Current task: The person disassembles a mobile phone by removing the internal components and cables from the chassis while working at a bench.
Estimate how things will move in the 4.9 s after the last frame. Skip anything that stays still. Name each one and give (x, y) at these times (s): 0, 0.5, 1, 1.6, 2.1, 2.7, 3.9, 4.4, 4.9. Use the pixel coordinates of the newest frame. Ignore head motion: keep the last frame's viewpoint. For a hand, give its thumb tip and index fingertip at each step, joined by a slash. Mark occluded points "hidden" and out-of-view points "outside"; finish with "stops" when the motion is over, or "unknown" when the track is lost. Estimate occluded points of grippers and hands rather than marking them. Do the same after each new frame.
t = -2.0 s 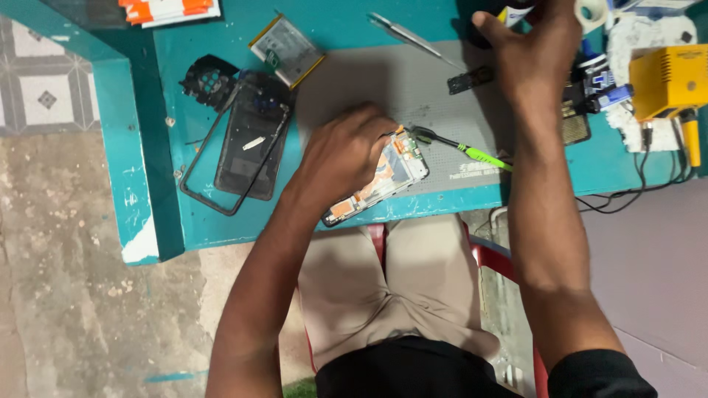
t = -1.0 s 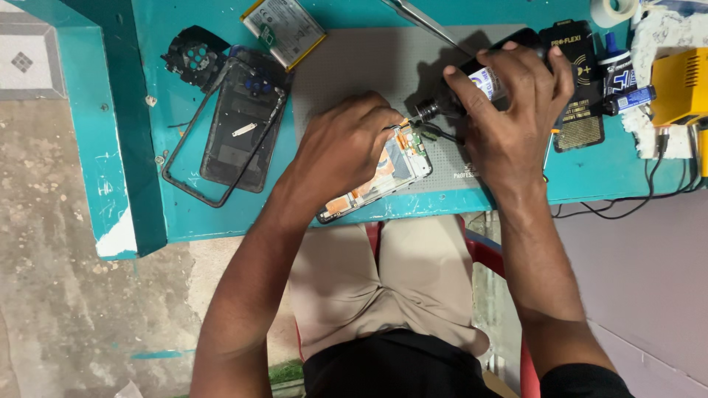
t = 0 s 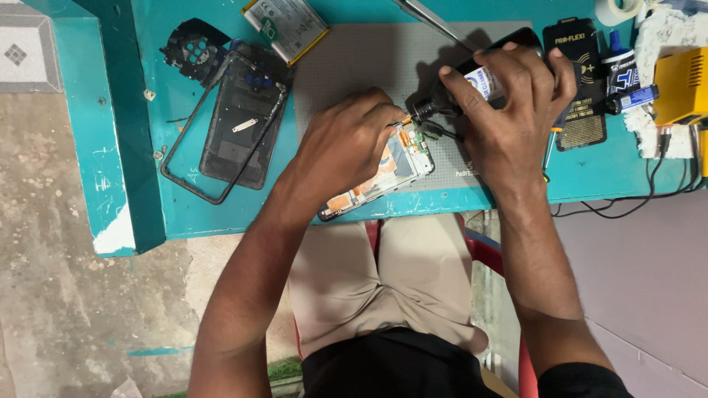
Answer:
dark bottle of cleaner: (480, 84) (521, 64) (477, 55) (470, 55) stops
green and black toothbrush: (458, 138) (458, 138) (458, 138) (481, 137) (478, 121) (478, 112) (480, 105) (482, 107) (499, 109)
right hand: (476, 95)/(446, 80) (485, 76)/(542, 23) (442, 90)/(498, 17) (475, 138)/(478, 128) (436, 128)/(434, 115) (442, 121)/(437, 112) (450, 115)/(441, 112) (446, 120)/(439, 117) (452, 113)/(444, 110)

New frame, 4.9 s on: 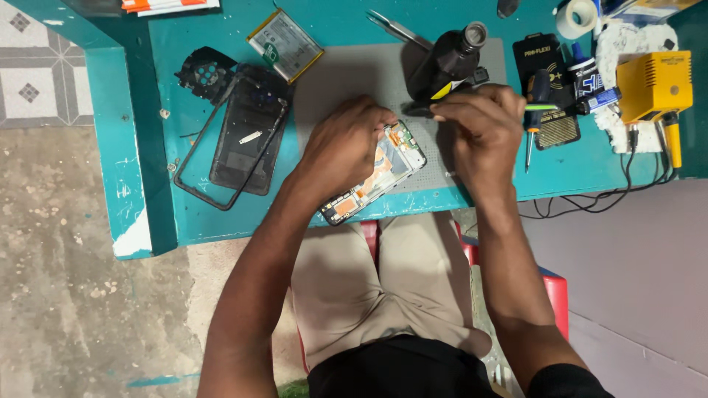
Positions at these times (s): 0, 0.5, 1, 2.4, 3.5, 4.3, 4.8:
green and black toothbrush: (478, 108) (471, 107) (469, 130) (463, 130) (449, 99) (470, 98) (455, 100)
right hand: (438, 115)/(431, 112) (451, 118)/(433, 113) (424, 136)/(441, 102) (411, 142)/(422, 125) (402, 132)/(407, 130) (424, 119)/(434, 109) (403, 130)/(408, 129)

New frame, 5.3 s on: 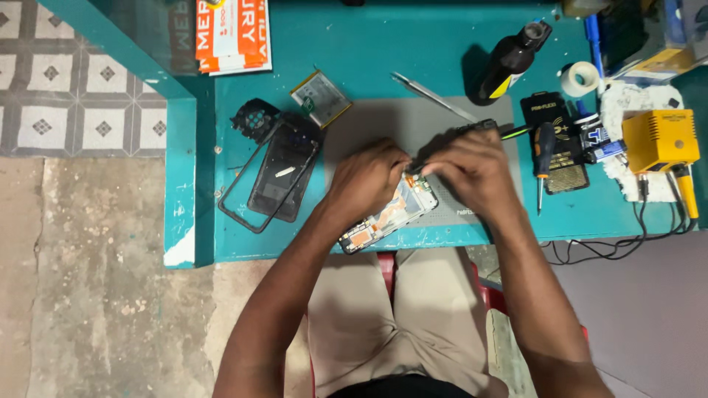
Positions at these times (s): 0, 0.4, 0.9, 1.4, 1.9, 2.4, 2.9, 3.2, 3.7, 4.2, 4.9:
dark bottle of cleaner: (507, 66) (507, 66) (507, 66) (507, 66) (507, 66) (507, 66) (507, 66) (507, 66) (507, 66) (507, 66) (532, 71)
green and black toothbrush: (470, 148) (471, 153) (483, 148) (485, 145) (477, 153) (465, 152) (463, 147) (464, 148) (481, 142) (494, 146) (483, 161)
opened phone chassis: (387, 211) (388, 211) (387, 208) (388, 207) (388, 208) (389, 208) (388, 208) (389, 206) (388, 206) (389, 208) (405, 188)
left hand: (405, 163)/(404, 162) (406, 165)/(405, 164) (404, 163)/(407, 164) (404, 162)/(407, 164) (407, 162)/(404, 165) (407, 162)/(402, 164) (406, 161)/(402, 163) (406, 161)/(403, 162) (407, 163)/(403, 164) (419, 179)/(406, 162) (421, 222)/(400, 155)
right hand: (429, 166)/(431, 165) (429, 166)/(430, 166) (433, 153)/(439, 152) (430, 156)/(434, 157) (434, 156)/(441, 153) (423, 166)/(430, 160) (421, 165)/(425, 155) (421, 168)/(425, 160) (427, 151)/(436, 143) (482, 139)/(482, 117) (469, 90)/(554, 38)

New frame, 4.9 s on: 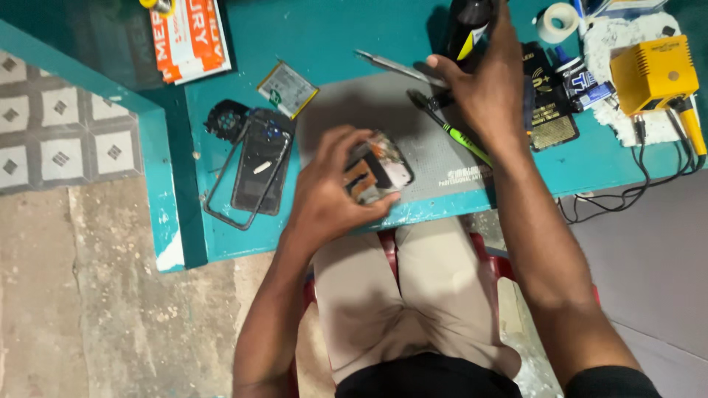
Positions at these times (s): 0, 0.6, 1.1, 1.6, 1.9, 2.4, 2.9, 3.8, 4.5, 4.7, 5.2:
dark bottle of cleaner: (469, 31) (489, 81) (490, 160) (456, 194) (473, 189) (499, 192) (499, 191) (503, 189) stops
opened phone chassis: (373, 169) (378, 194) (383, 199) (380, 181) (372, 177) (358, 168) stops
left hand: (393, 201)/(364, 136) (381, 227)/(377, 139) (392, 210)/(404, 157) (395, 181)/(422, 147) (401, 183)/(423, 146) (394, 180)/(420, 140) (397, 182)/(421, 139) stops
right hand: (434, 63)/outside (459, 103)/(501, 73) (454, 178)/(508, 134) (446, 209)/(480, 169) (462, 192)/(484, 164) (511, 213)/(497, 173) (498, 196)/(492, 173) (491, 193)/(489, 171) (492, 194)/(487, 174) (502, 195)/(488, 176) (499, 193)/(489, 173)

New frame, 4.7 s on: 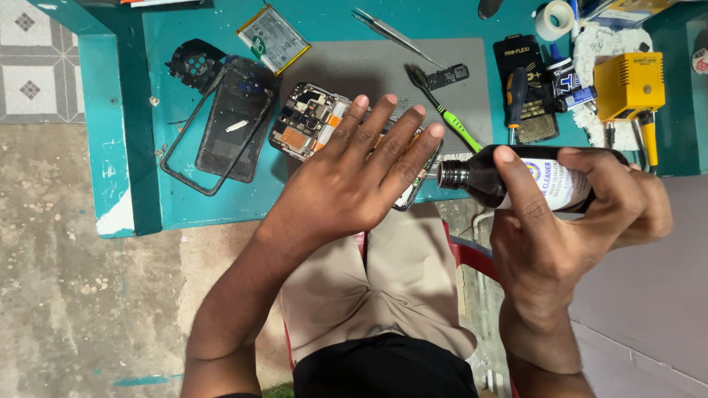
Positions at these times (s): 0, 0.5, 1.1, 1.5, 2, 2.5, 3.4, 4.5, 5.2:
dark bottle of cleaner: (537, 180) (538, 180) (537, 179) (533, 181) (521, 124) (426, 99) (426, 99) (426, 99) outside
green and black toothbrush: (444, 111) (444, 111) (444, 111) (444, 111) (444, 111) (470, 119) (496, 185) (484, 141) (478, 148)
opened phone chassis: (355, 144) (355, 144) (355, 144) (354, 143) (348, 138) (336, 140) (355, 159) (356, 139) (389, 136)
left hand: (399, 168)/(436, 122) (401, 168)/(435, 123) (403, 166)/(435, 121) (400, 169)/(435, 122) (391, 153)/(429, 112) (380, 147)/(406, 107) (388, 164)/(419, 118) (352, 162)/(400, 99) (393, 145)/(428, 108)
right hand: (505, 187)/(497, 165) (503, 185)/(499, 163) (508, 188)/(501, 164) (507, 189)/(495, 170) (467, 144)/(526, 96) (453, 122)/(471, 81) (457, 170)/(470, 150) (414, 138)/(468, 89) outside

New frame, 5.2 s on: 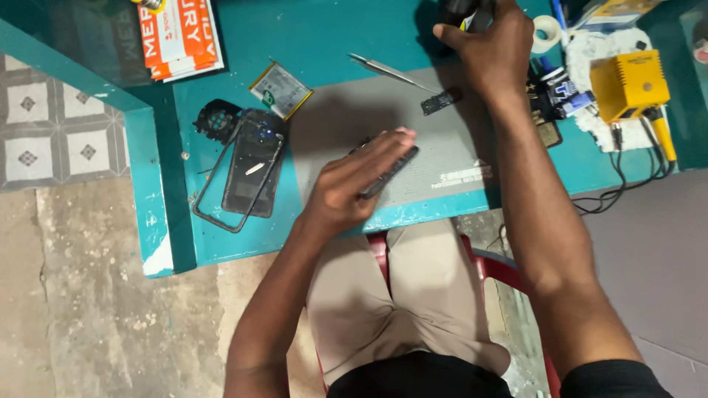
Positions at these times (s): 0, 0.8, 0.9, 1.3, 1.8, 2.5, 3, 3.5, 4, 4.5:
dark bottle of cleaner: (462, 15) (433, 44) stops
green and black toothbrush: (458, 172) (451, 181) (441, 188) (422, 191) (421, 188) (433, 195) (435, 193) (426, 194) (419, 205) (416, 201)
opened phone chassis: (378, 166) (374, 159) (374, 158) (369, 159) (362, 158) (360, 160) (366, 163) (358, 162) (359, 170) (358, 171)
left hand: (385, 173)/(409, 139) (393, 166)/(417, 146) (393, 167)/(414, 146) (383, 169)/(416, 147) (373, 170)/(407, 143) (378, 167)/(402, 144) (393, 167)/(393, 170) (398, 170)/(378, 178) (389, 172)/(379, 177) (390, 178)/(376, 188)
right hand: (442, 28)/(470, 4) (442, 183)/(457, 167) (434, 187)/(446, 177) (416, 182)/(424, 173) (417, 178)/(416, 174) (432, 183)/(435, 171) (431, 185)/(433, 174) (417, 184)/(420, 177) (410, 191)/(411, 188) (415, 183)/(412, 179)

